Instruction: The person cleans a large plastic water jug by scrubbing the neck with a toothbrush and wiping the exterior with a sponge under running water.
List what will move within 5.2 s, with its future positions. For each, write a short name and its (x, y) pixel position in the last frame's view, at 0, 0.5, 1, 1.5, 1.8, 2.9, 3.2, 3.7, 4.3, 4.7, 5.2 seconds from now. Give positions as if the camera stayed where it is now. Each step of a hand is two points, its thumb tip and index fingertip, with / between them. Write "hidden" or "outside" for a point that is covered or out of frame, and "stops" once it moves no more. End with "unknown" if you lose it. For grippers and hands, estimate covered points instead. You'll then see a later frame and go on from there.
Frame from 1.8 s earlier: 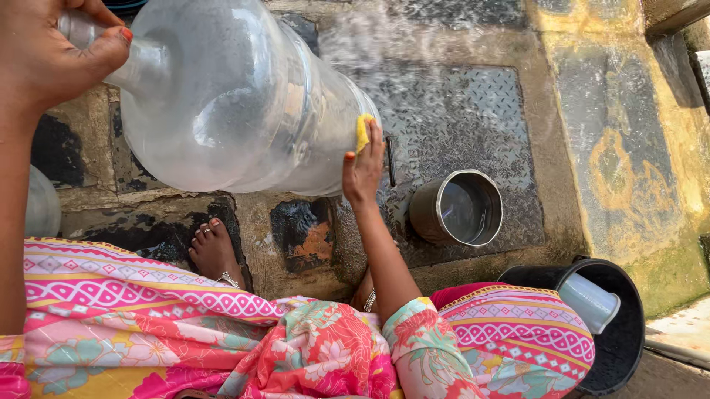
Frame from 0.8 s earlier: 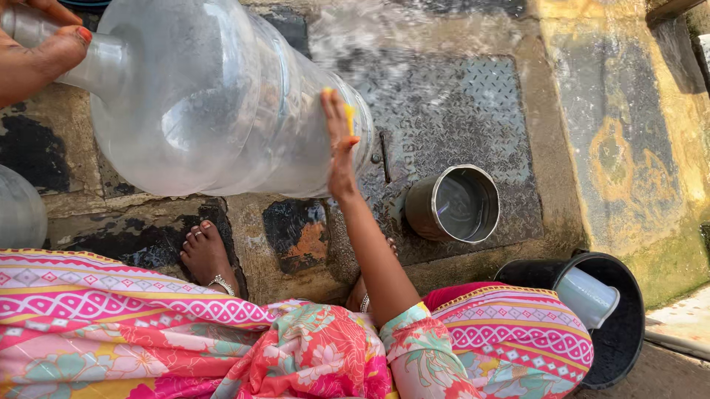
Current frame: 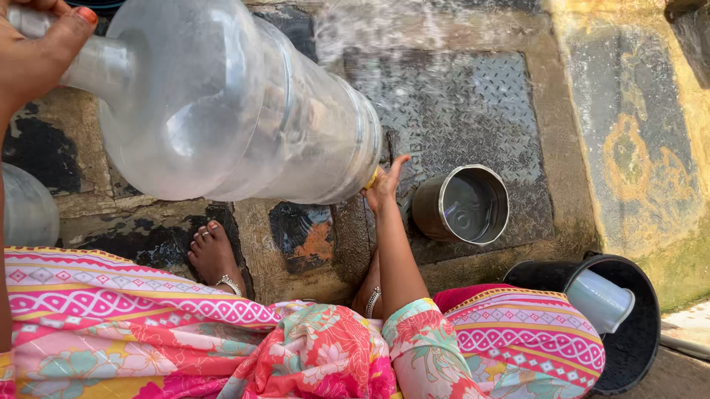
large clear plastic water jug: (231, 109) (242, 105) (240, 103) (236, 100) (236, 102) (232, 99) (235, 102) (251, 93) (256, 93) (250, 90) (245, 94)
yellow sponge: (374, 177) (313, 103) (374, 136) (291, 116) (308, 91) (274, 88) (239, 172) (193, 140) (214, 132) (367, 127) (337, 108)
left hand: (81, 26)/(73, 30) (43, 11)/(76, 33) (82, 36)/(76, 34) (88, 38)/(69, 30) (120, 61)/(88, 32) (155, 51)/(120, 29) (152, 51)/(119, 30) (153, 41)/(122, 21) (156, 43)/(126, 25) (134, 47)/(106, 35) (123, 50)/(108, 35)
right hand: (408, 158)/(362, 155) (337, 146)/(318, 91) (368, 148)/(382, 123) (294, 160)/(297, 93) (319, 119)/(312, 67) (273, 127)/(284, 66) (199, 232)/(219, 161) (180, 241)/(169, 153) (182, 210)/(193, 120) (353, 138)/(376, 113) (331, 133)/(349, 90)

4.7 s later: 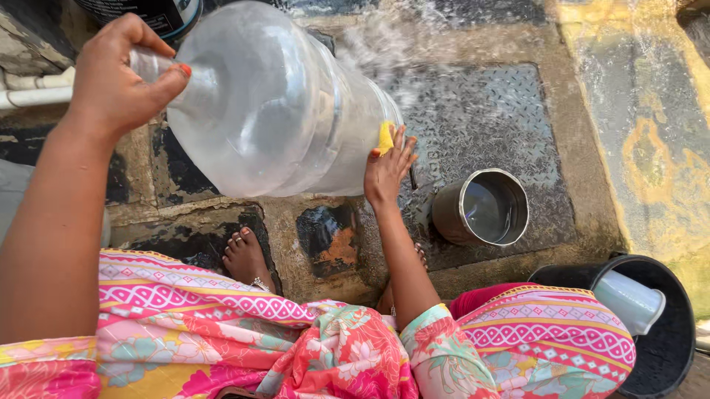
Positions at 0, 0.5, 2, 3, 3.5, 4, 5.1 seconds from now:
large clear plastic water jug: (280, 109) (273, 112) (266, 117) (271, 124) stops
yellow sponge: (386, 137) (359, 121) (330, 123) (415, 163) (347, 120) (375, 126) (274, 185)
left hand: (180, 76)/(157, 66) (168, 78)/(155, 66) (150, 80)/(143, 67) (143, 80)/(136, 67) (148, 82)/(140, 71) (160, 77)/(142, 67) (171, 75)/(152, 76)
right hand: (374, 149)/(394, 124) (354, 144)/(369, 104) (330, 171)/(339, 109) (446, 157)/(398, 150) (345, 151)/(352, 107) (371, 144)/(380, 112) (230, 260)/(262, 178)

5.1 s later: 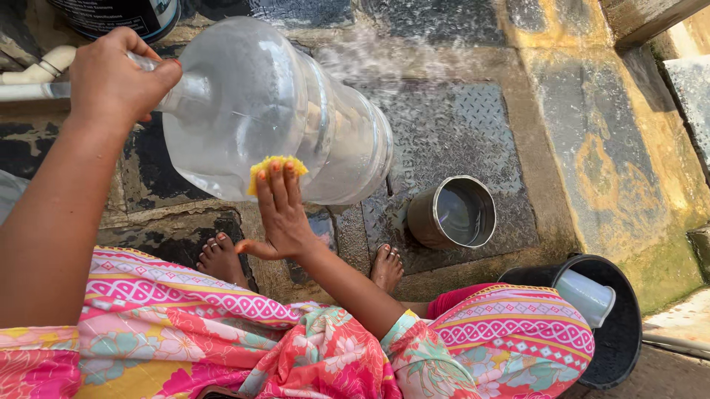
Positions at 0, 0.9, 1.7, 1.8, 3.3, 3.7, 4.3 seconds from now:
large clear plastic water jug: (273, 117) (272, 116) (274, 113) (274, 111) hidden (257, 133) (253, 125)
yellow sponge: (276, 174) (284, 123) (260, 129) (275, 129) (386, 171) (389, 167) (330, 122)
left hand: (173, 66)/(153, 67) (205, 79)/(175, 54) (216, 87)/(183, 60) (214, 85)/(182, 59) unknown
right hand: (232, 247)/(264, 167) (252, 173)/(268, 109) (230, 193)/(242, 122) (240, 192)/(255, 124) (410, 160)/(381, 163) (418, 156)/(369, 157) (337, 155)/(332, 107)

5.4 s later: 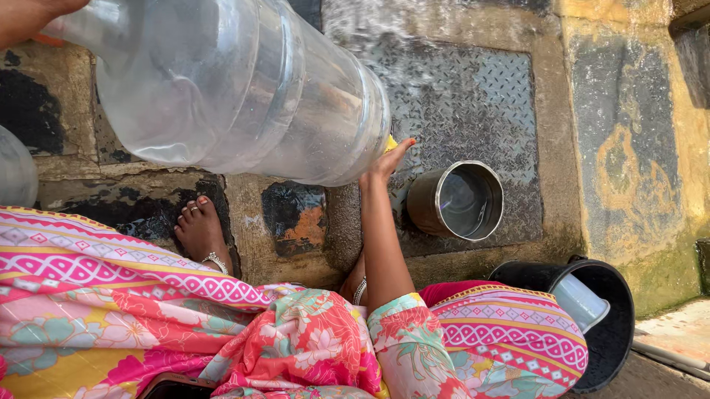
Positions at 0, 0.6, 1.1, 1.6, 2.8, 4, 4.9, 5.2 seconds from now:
yellow sponge: (389, 145) (308, 116) (361, 114) (294, 45) (297, 128) (281, 93) (258, 157) (302, 135)
left hand: (109, 22)/(96, 16) (116, 19)/(99, 15) (97, 9)/outside (128, 30)/(95, 7) (128, 30)/(101, 7) (154, 32)/(122, 6) (162, 37)/(133, 21) (149, 40)/(120, 12)
right hand: (404, 144)/(400, 143) (281, 157)/(318, 107) (339, 133)/(365, 98) (332, 72)/(303, 13) (271, 168)/(307, 119) (245, 162)/(283, 77) (239, 182)/(227, 163) (272, 174)/(304, 128)

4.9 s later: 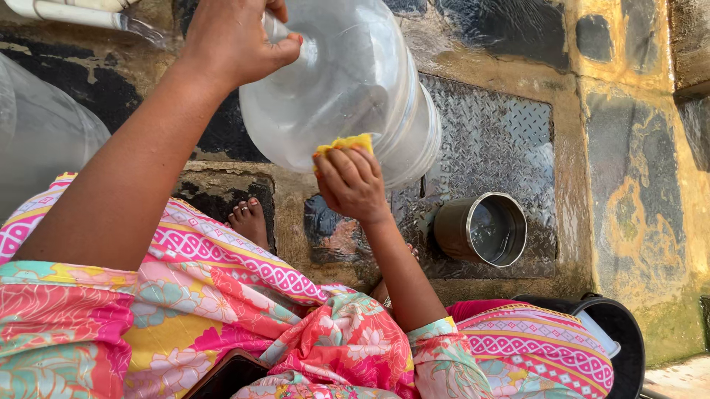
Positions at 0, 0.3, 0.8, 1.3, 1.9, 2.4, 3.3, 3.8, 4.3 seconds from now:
large clear plastic water jug: (337, 89) (338, 85) (338, 86) (330, 83) (320, 85) (326, 82) (311, 97) (316, 95) (308, 104)
yellow sponge: (343, 152) (383, 137) (346, 159) (426, 143) (384, 152) (427, 159) (436, 134) (395, 109) hidden
left hand: (292, 39)/(273, 23) (282, 40)/(265, 15) (253, 32)/(241, 18) (234, 28)/(226, 14) (220, 24)/(198, 38) (226, 20)/(212, 20) (208, 21)/(188, 13) (213, 24)/(184, 17) (177, 41)/(137, 37)
right hand: (320, 172)/(317, 153) (351, 169)/(386, 132) (297, 199)/(345, 151) (403, 156)/(430, 133) (347, 174)/(390, 142) (444, 167)/(427, 155) (428, 143)/(444, 133) (365, 138)/(402, 101) (422, 146)/(412, 152)

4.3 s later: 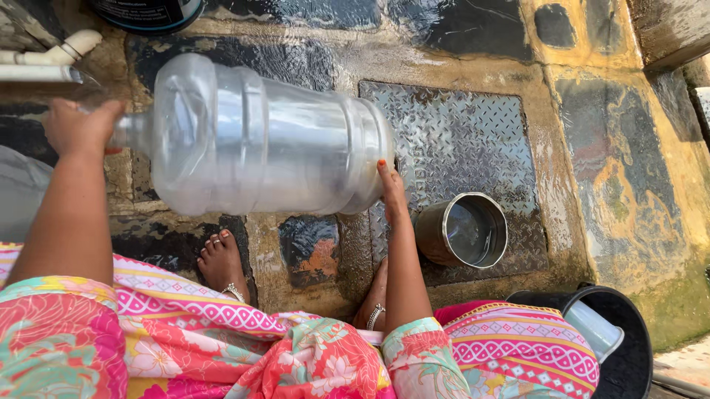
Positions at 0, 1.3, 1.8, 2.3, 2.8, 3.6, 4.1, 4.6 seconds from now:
large clear plastic water jug: (262, 140) (251, 146) (254, 125) (265, 122) (261, 126) (262, 135) (272, 136) (268, 146)
yellow sponge: hidden (366, 170) (354, 105) (379, 145) hidden hidden hidden (373, 105)
left hand: (120, 104)/(79, 106) (334, 117)/(329, 95) (331, 110)/(326, 88) (338, 102)/(335, 81) (335, 101)/(333, 82) (336, 105)/(335, 87) (346, 113)/(343, 90) (348, 132)/(347, 105)
right hand: (381, 160)/(375, 165) (331, 196)/(365, 165) (374, 98)/(340, 107) (425, 146)/(369, 143) (409, 150)/(356, 153) (382, 159)/(359, 163) (368, 137)/(348, 145) (392, 92)/(359, 110)

